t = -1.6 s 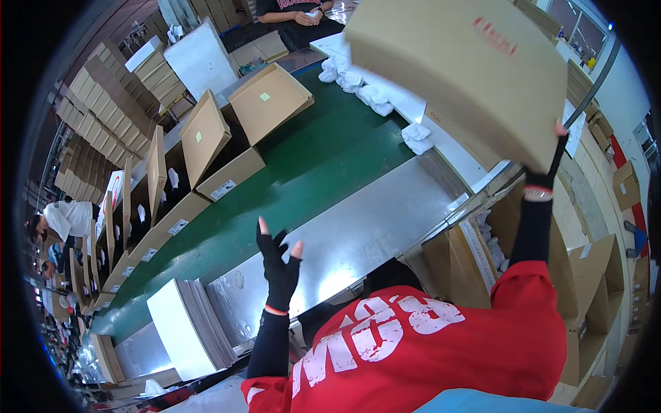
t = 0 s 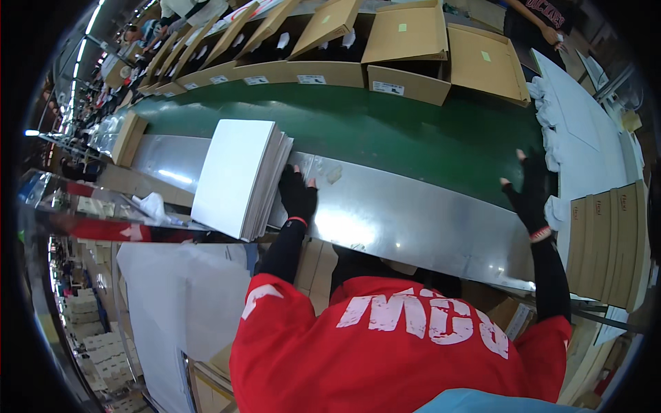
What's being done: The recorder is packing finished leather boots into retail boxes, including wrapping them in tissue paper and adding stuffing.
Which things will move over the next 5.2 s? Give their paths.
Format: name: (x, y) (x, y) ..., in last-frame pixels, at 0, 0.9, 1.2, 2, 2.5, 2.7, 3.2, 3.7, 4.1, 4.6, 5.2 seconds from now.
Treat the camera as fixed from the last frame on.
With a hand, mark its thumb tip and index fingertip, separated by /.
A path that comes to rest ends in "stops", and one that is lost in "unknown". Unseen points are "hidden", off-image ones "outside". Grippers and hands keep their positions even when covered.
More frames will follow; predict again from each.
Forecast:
cardboard flexi shoe box: (446, 72) (460, 100) (471, 186) (470, 213) (473, 215) (470, 217) (472, 218) (478, 217) (481, 217) (489, 236) (489, 236)
black leather boot: hidden (419, 90) (419, 90) (420, 158) (353, 141) (300, 131) (297, 177) stops
black leather boot: hidden (447, 91) (447, 91) (453, 187) (372, 166) (323, 174) (328, 183) stops
white tissue paper sheet: (186, 305) (186, 305) (186, 305) (186, 305) (186, 305) (186, 305) (186, 305) (205, 280) (205, 245) (312, 182) (374, 262)
left hand: (314, 181)/(296, 165) (312, 188)/(295, 170) (312, 181)/(300, 168) (462, 199)/(453, 165) (310, 159)/(316, 137) (292, 182)/(281, 153) (228, 216)/(230, 211) (151, 232)/(135, 245) (114, 276)/(116, 258) (387, 281)/(393, 263) (326, 306)/(337, 280)
right hand: (515, 180)/(530, 153) (460, 133)/(452, 123) (457, 245)/(449, 232) (419, 252)/(414, 235) (425, 264)/(422, 249) (428, 273)/(426, 257) (436, 276)/(437, 261) (429, 275)/(426, 260) (429, 279)/(430, 264) (438, 274)/(459, 207) (459, 304)/(456, 270)

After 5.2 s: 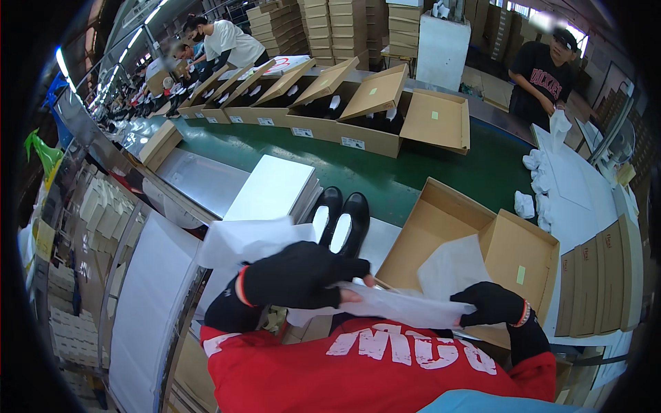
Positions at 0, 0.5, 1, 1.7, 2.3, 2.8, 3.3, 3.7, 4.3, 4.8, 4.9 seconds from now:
cardboard flexi shoe box: (475, 258) (475, 258) (475, 258) (475, 258) (481, 257) (476, 273) (464, 282) (476, 289) (482, 289) stops
white tissue paper sheet: (382, 294) (399, 273) (413, 266) (442, 265) (469, 274) (459, 274) (453, 259) (460, 274) (461, 279) (469, 278) (470, 277)
left hand: (354, 302)/(365, 281) (288, 248)/(280, 229) (258, 232)/(252, 210) (373, 224)/(371, 194) (392, 263)/(389, 231) (404, 264)/(406, 236) (407, 268)/(407, 238) (422, 249)/(419, 232) (421, 269)/(417, 248) (420, 278)/(420, 257) (420, 278)/(420, 258)
right hand: (458, 328)/(454, 302) (549, 257)/(550, 256) (601, 274)/(604, 260) (601, 256)/(606, 251) (549, 275)/(562, 249) (487, 196)/(490, 205) (455, 224)/(464, 196) (448, 274)/(459, 239) (455, 297)/(465, 249) (504, 265)/(510, 251) (511, 265)/(517, 253)

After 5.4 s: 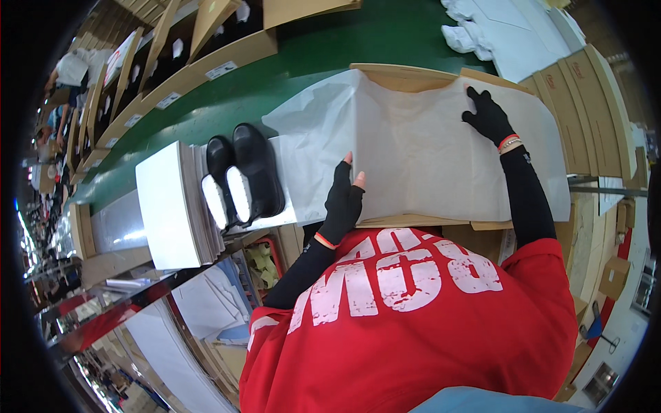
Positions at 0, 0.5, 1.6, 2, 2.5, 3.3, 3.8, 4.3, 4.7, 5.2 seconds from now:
black leather boot: (219, 183) (219, 183) (393, 125) (420, 137) (413, 131) (401, 117) (401, 117) (401, 117) (401, 117) (378, 116)
black leather boot: (255, 176) (255, 176) (300, 160) (306, 152) (248, 165) (229, 172) stops
white tissue paper sheet: (418, 150) (450, 143) stops
crumpled white paper wad: (458, 39) (458, 39) (458, 39) (458, 39) (458, 39) (458, 39) (460, 42) (441, 17) (371, 155) (387, 190)
left hand: (358, 177)/(346, 155) (249, 235)/(226, 217) (319, 141)/(313, 119) (338, 178)/(307, 135) (257, 199)/(251, 162) (369, 192)/(359, 155) (301, 124)/(279, 113) (321, 114)/(300, 98) (379, 174)/(368, 125) (381, 190)/(389, 173)
right hand: (465, 117)/(469, 86) (407, 178)/(400, 142) (409, 137)/(395, 131) (426, 127)/(416, 133) (424, 119)/(411, 127) (431, 102)/(437, 103) (440, 57)/(448, 53) (456, 35)/(448, 30) (448, 211)/(411, 179) (383, 137)/(362, 112)

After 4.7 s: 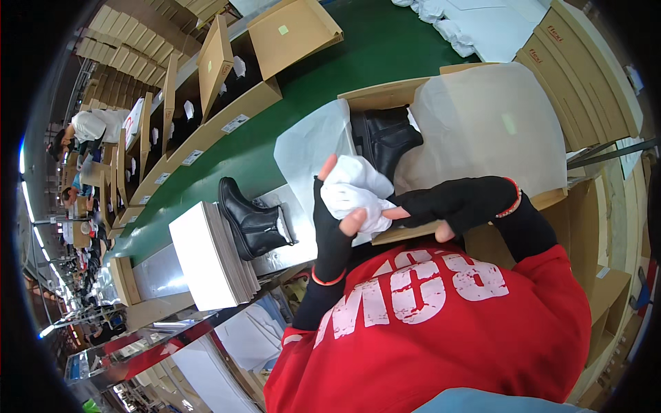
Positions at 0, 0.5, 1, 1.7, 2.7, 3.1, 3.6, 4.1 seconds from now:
cardboard flexi shoe box: (444, 145) (444, 145) (444, 145) (436, 155) (423, 152) stops
black leather boot: (386, 139) (373, 144) (370, 143) (371, 148) hidden hidden hidden hidden
white tissue paper sheet: (439, 145) (439, 145) (439, 145) (416, 163) (413, 148) (418, 148) (449, 134) (449, 134)
crumpled white paper wad: (356, 194) (393, 214) (386, 216) (371, 216) hidden hidden hidden hidden
white cardboard divider sheet: (201, 258) (201, 258) (201, 258) (201, 258) (201, 258) (201, 258) (208, 258) (185, 223)
left hand: (362, 212)/(349, 165) (388, 215)/(391, 198) (380, 211)/(385, 204) (324, 241)/(302, 233) (421, 217)/(420, 193) (402, 234)/(394, 202) (197, 263)/(176, 272) (180, 251)/(175, 237)
right hand: (435, 233)/(395, 209) (385, 161)/(357, 144) (380, 156)/(353, 143) (388, 243)/(378, 233) (375, 167)/(361, 115) (408, 160)/(382, 111) (428, 189)/(407, 143) (440, 171)/(432, 134)

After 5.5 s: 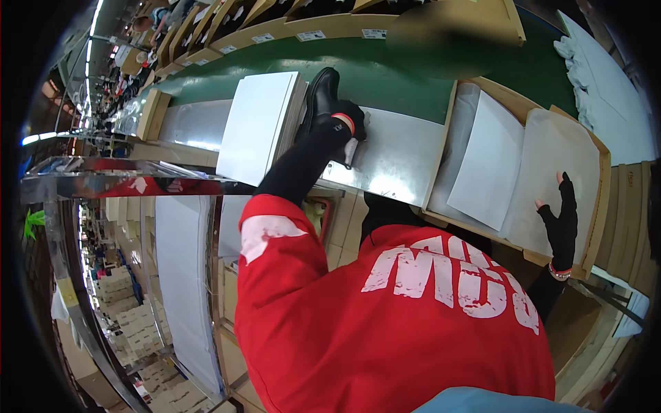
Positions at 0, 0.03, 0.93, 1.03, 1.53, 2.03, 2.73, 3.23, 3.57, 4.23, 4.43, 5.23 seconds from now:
cardboard flexi shoe box: (518, 173) (518, 173) (518, 173) (518, 173) (518, 173) (518, 173) (513, 160) (518, 165) stops
black leather boot: (325, 112) (325, 114) (327, 119) (326, 124) (498, 176) (506, 196) (505, 185) (505, 185) (505, 185) (505, 185) (505, 185) hidden
white tissue paper sheet: (537, 176) (537, 176) (537, 176) (537, 176) (537, 176) (537, 176) (537, 176) (537, 176) (537, 176) (525, 178) (535, 171) (486, 151)
crumpled white paper wad: hidden hidden hidden hidden hidden (597, 173) (579, 171) (577, 133) (489, 169) (515, 119) (512, 120) hidden
left hand: (367, 139)/(356, 124) (363, 139)/(354, 123) (334, 128)/(314, 108) (329, 132)/(310, 113) (491, 169)/(478, 149) (498, 196)/(497, 168) (423, 162)/(447, 144) (476, 179)/(480, 134) (479, 183)/(492, 144) (510, 128)/(515, 110) (507, 132)/(512, 102) (440, 198)/(463, 188)
right hand: (544, 202)/(562, 174) (544, 202)/(562, 174) (540, 199)/(557, 171) (544, 205)/(561, 179) (543, 200)/(569, 190) (547, 203)/(562, 195) (580, 172)/(585, 172) (585, 156)/(593, 143) (502, 184)/(506, 170) (548, 213)/(556, 216) (574, 202)/(576, 193) (481, 213)/(482, 187)

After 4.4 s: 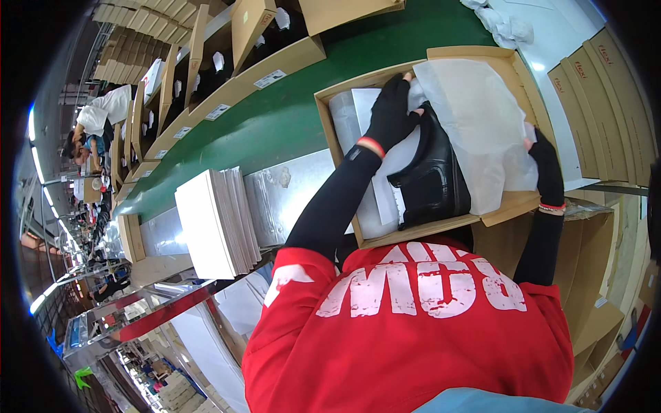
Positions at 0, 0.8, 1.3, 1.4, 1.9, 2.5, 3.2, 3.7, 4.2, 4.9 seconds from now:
cardboard flexi shoe box: (436, 142) (436, 142) (436, 142) (436, 142) (452, 127) (447, 131) (429, 126) (437, 138) (437, 155) (433, 160)
white tissue paper sheet: (470, 129) (396, 152) (396, 154) (398, 152) (382, 160) (398, 149) hidden hidden hidden hidden
left hand: (417, 109)/(406, 76) (373, 221)/(387, 205) (372, 207)/(372, 198) (352, 198)/(346, 184) (455, 182)/(449, 135) (349, 191)/(344, 174) (217, 264)/(263, 195) (348, 169)/(354, 172) (364, 207)/(369, 193) (324, 188)/(331, 167)
right hand: (525, 140)/(525, 126) (418, 217)/(408, 190) (388, 225)/(379, 199) (380, 240)/(372, 221) (549, 151)/(562, 142) (560, 162)/(551, 155) (503, 199)/(496, 172) (500, 184)/(502, 164) (510, 179)/(509, 164) (537, 202)/(516, 183)

